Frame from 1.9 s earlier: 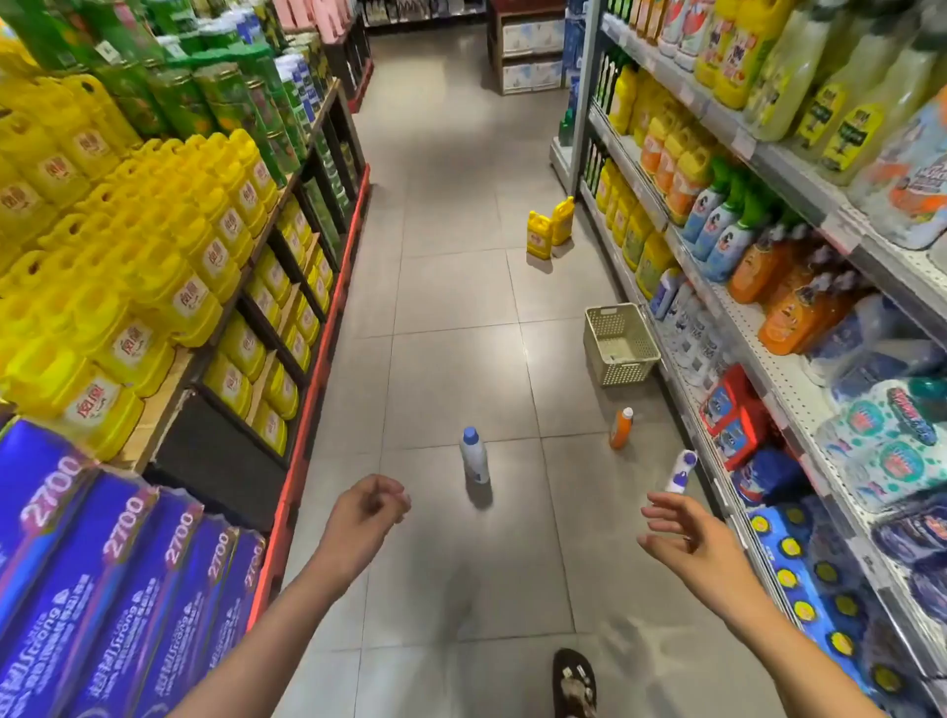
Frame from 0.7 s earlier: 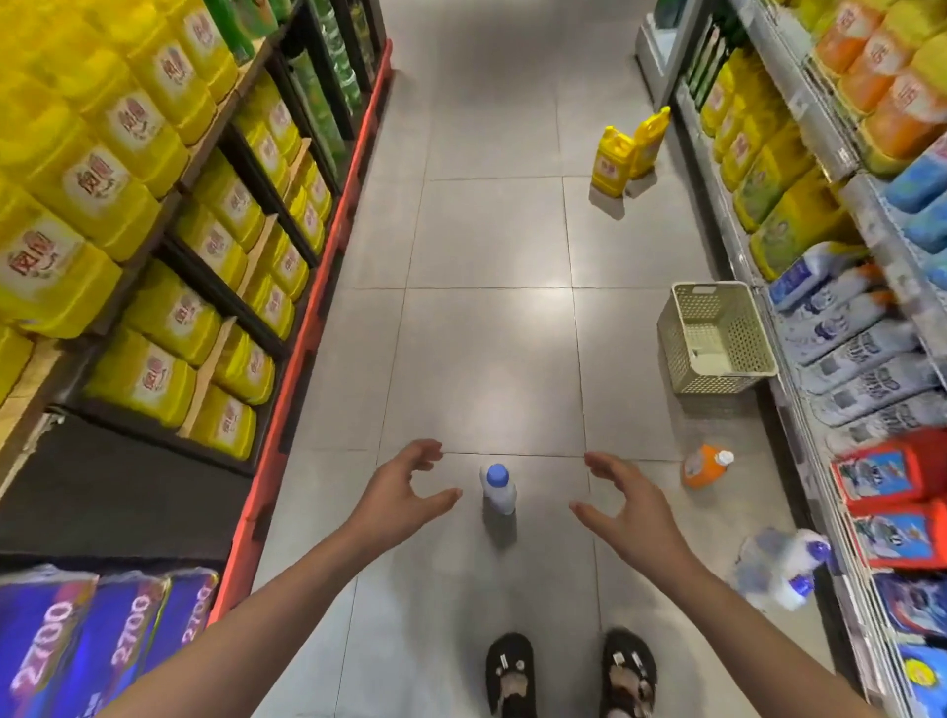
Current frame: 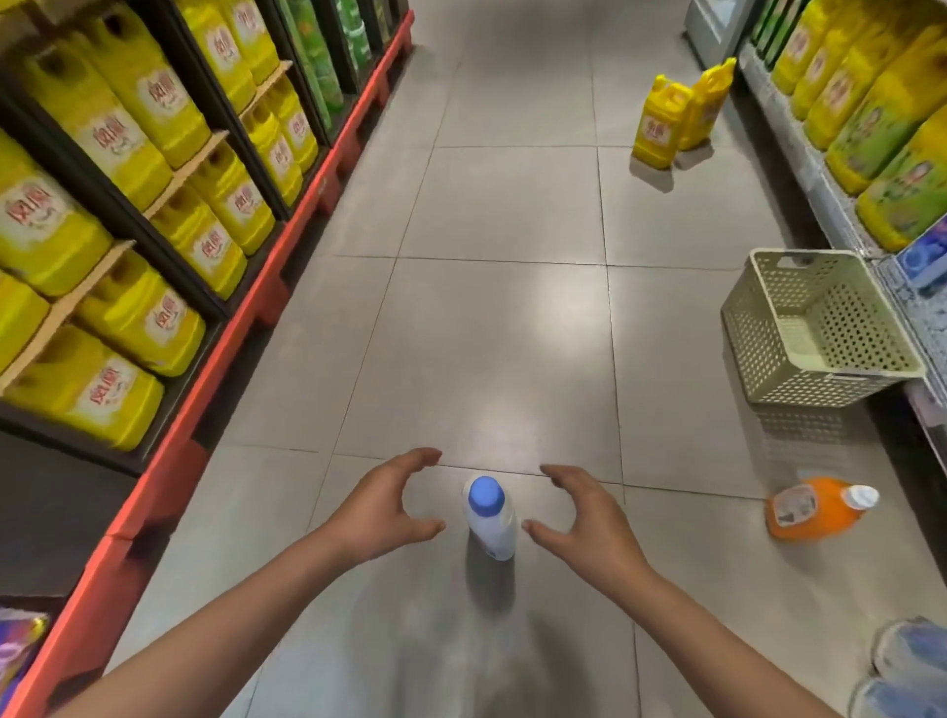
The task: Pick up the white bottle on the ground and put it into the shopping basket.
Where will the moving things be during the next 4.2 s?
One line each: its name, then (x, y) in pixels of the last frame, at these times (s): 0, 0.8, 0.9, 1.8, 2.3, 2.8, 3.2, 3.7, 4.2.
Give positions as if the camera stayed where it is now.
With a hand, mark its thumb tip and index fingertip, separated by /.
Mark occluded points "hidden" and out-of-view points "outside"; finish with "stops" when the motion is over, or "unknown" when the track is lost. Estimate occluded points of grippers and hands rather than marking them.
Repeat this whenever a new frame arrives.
white bottle with blue cap: (491, 520) (488, 516) (487, 515) (535, 467) (596, 402) (751, 330) (846, 272) (872, 176) (908, 201)
left hand: (445, 523)/(440, 450) (481, 537)/(493, 488) (482, 538)/(491, 490) (532, 488)/(533, 424) (600, 423)/(600, 353) (772, 342)/(759, 263) (881, 268)/(864, 199) (875, 172)/(902, 127) (903, 205)/(945, 170)
right hand: (522, 522)/(536, 464) (477, 540)/(490, 488) (479, 536)/(491, 491) (543, 492)/(544, 429) (616, 419)/(613, 353) (790, 350)/(790, 258) (852, 290)/(881, 209) (853, 184)/(909, 141) (886, 211)/outside

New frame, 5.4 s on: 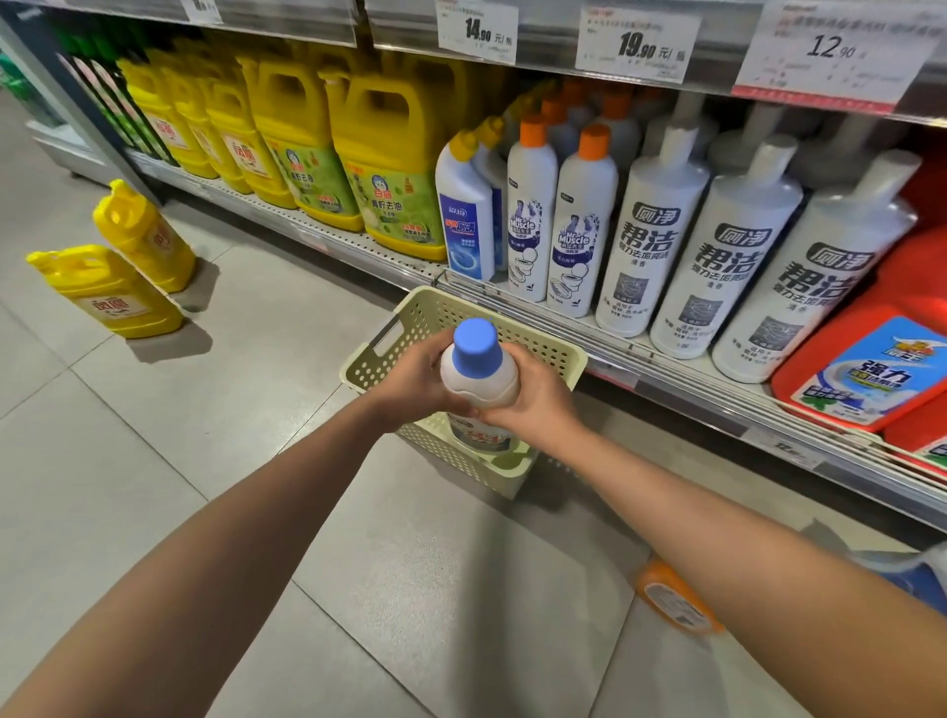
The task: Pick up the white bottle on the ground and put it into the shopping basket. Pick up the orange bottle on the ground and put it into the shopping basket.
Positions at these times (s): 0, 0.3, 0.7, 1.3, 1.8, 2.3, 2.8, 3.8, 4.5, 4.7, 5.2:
white bottle with blue cap: (479, 385) (484, 401) (486, 410) stops
orange bottle with white cap: (681, 598) (681, 598) (681, 598) (681, 598) (681, 598) (681, 598) (681, 598) (694, 578) (681, 451) (660, 398) (598, 315)
left hand: (482, 415)/(482, 345) (482, 433)/(486, 365) (487, 444)/(490, 378) (473, 446)/(478, 389) (468, 425)/(462, 374) (513, 458)/(496, 445) (641, 556)/(652, 495) (676, 590)/(690, 554) (665, 459)/(691, 404) (647, 399)/(669, 343) (584, 311)/(591, 258)
right hand: (466, 415)/(486, 351) (468, 433)/(489, 372) (472, 442)/(495, 387) (465, 442)/(495, 382) (499, 430)/(517, 375) (585, 434)/(579, 419) (695, 513)/(692, 484) (690, 607)/(701, 541) (680, 468)/(699, 399) (664, 407)/(675, 342) (599, 308)/(601, 245)

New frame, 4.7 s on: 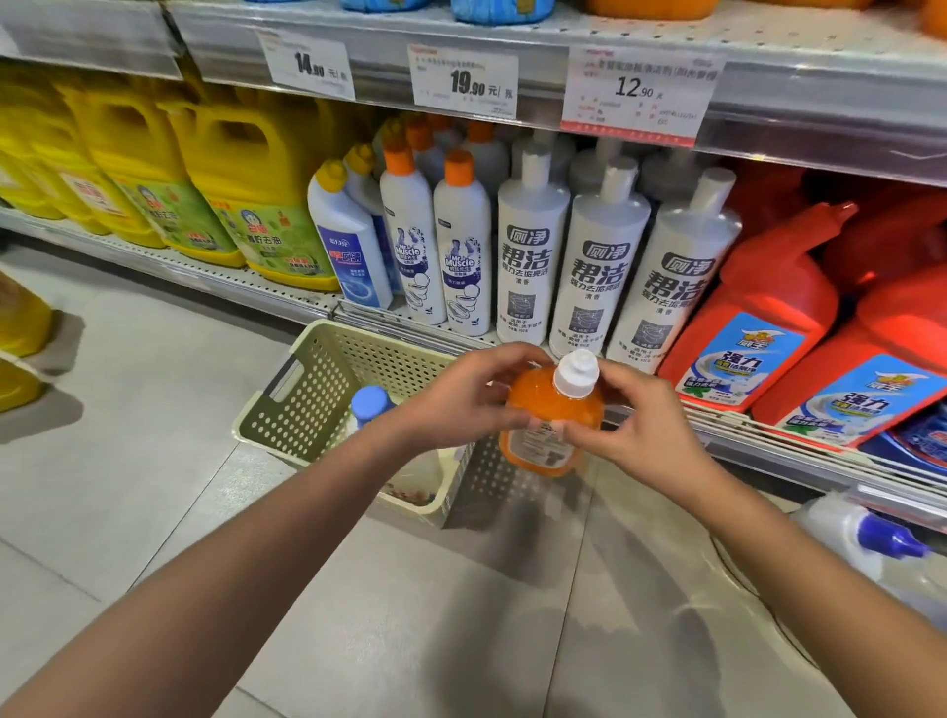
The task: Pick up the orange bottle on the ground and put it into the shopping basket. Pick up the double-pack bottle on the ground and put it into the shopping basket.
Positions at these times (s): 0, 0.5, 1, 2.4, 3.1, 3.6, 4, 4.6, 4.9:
orange bottle with white cap: (552, 419) (481, 344) (416, 329) (415, 401) (412, 402) (429, 414) stops
left hand: (537, 425)/(551, 366) (464, 347)/(466, 291) (402, 339)/(419, 283) (406, 414)/(421, 395) (398, 409)/(418, 389) (411, 351)/(416, 342) (500, 362)/(503, 351) (692, 459)/(709, 427) (800, 511)/(836, 465)
right hand: (552, 431)/(556, 365) (476, 344)/(473, 278) (408, 335)/(414, 278) (406, 416)/(419, 392) (406, 418)/(418, 381) (437, 383)/(443, 360) (516, 400)/(521, 380) (751, 474)/(759, 439) (860, 528)/(878, 485)

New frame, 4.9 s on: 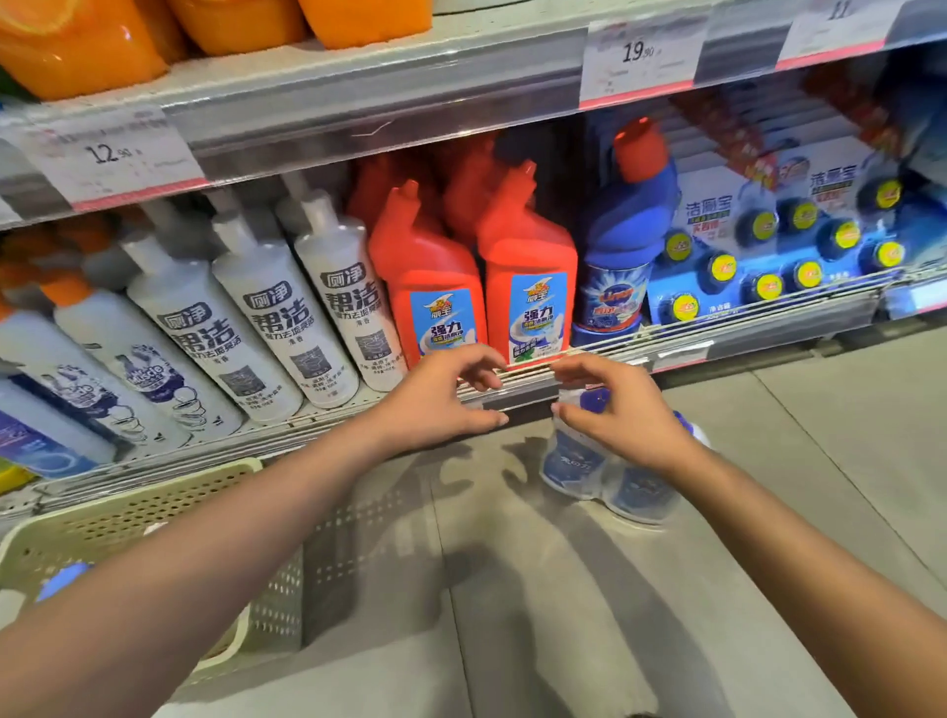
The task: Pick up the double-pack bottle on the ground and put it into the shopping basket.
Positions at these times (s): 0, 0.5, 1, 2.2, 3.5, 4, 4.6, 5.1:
double pack of white bottles with purple caps: (618, 462) (618, 462) (606, 458) (555, 463) (306, 414) (168, 414) (5, 445) outside
left hand: (510, 423)/(514, 373) (581, 429)/(585, 362) (577, 444)/(590, 403) (508, 456)/(519, 411) (176, 424)/(184, 345) (13, 436)/(24, 355) outside outside
right hand: (557, 409)/(550, 370) (629, 438)/(634, 375) (660, 470)/(659, 409) (597, 483)/(588, 420) (305, 415)/(290, 336) (130, 414)/(113, 333) outside outside

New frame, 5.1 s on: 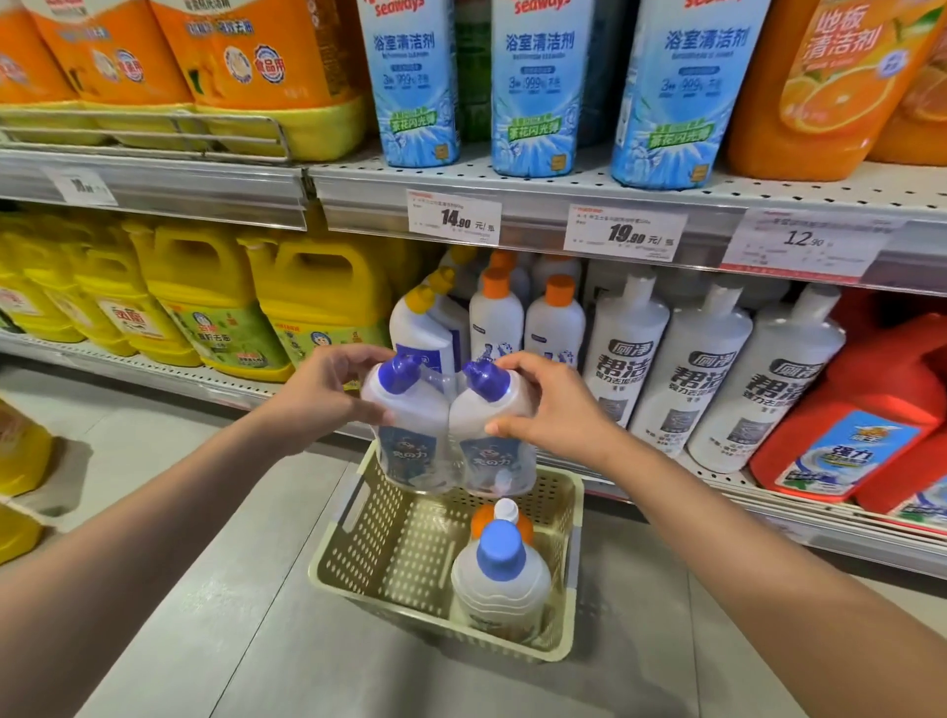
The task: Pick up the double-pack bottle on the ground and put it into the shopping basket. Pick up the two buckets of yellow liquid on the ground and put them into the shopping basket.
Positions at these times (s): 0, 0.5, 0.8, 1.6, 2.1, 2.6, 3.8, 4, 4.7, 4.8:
double pack of white bottles with purple caps: (450, 425) (427, 440) (430, 457) (439, 489) (437, 492) (435, 481) stops
left hand: (398, 423)/(410, 370) (377, 442)/(388, 392) (381, 461)/(395, 414) (396, 498)/(409, 457) (402, 492)/(410, 453) (359, 445)/(361, 444) unknown
right hand: (483, 432)/(487, 369) (457, 447)/(461, 394) (458, 465)/(462, 416) (464, 497)/(466, 457) (471, 495)/(466, 451) (457, 448)/(449, 421) outside outside outside outside

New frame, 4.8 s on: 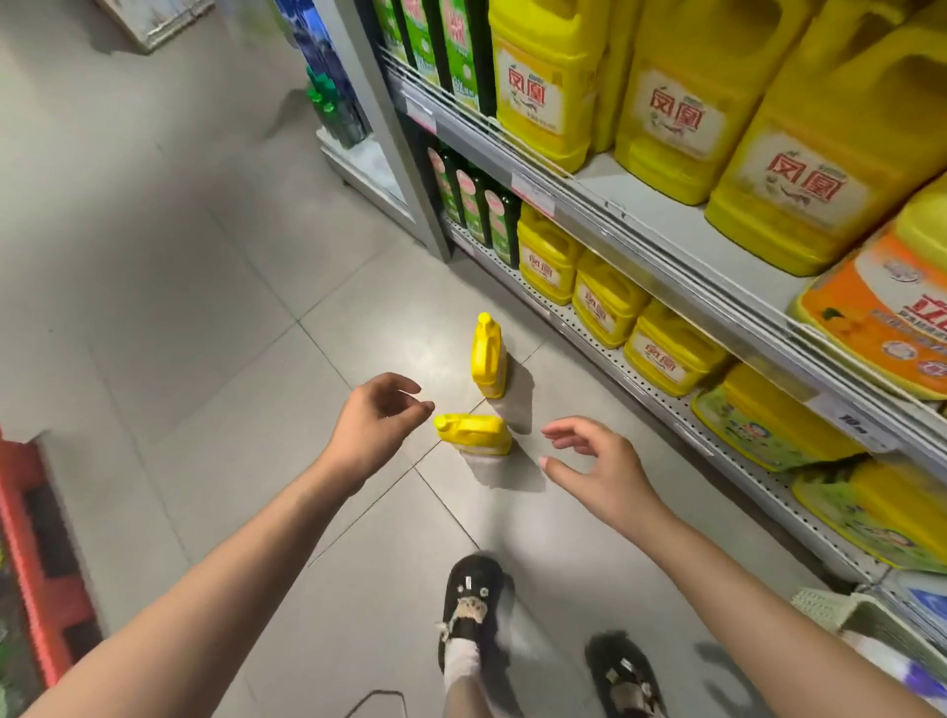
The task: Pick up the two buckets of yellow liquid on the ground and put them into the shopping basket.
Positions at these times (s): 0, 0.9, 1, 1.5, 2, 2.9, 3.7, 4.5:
yellow detergent jug: (475, 434) (475, 434) (475, 434) (466, 431) (480, 431) (562, 454) (692, 550) (876, 654)
yellow detergent jug: (488, 357) (488, 357) (488, 357) (491, 356) (494, 377) (514, 371) (634, 429) (779, 484)
left hand: (431, 400)/(425, 393) (482, 361)/(468, 350) (485, 361)/(469, 347) (490, 352)/(484, 354) (499, 368)/(491, 374) (521, 376)/(519, 367) (658, 453)/(660, 426) (841, 530)/(850, 502)
right hand: (540, 463)/(540, 435) (491, 416)/(493, 397) (486, 420)/(488, 398) (471, 434)/(473, 413) (479, 431)/(488, 424) (576, 468)/(573, 452) (727, 577)/(739, 554) outside

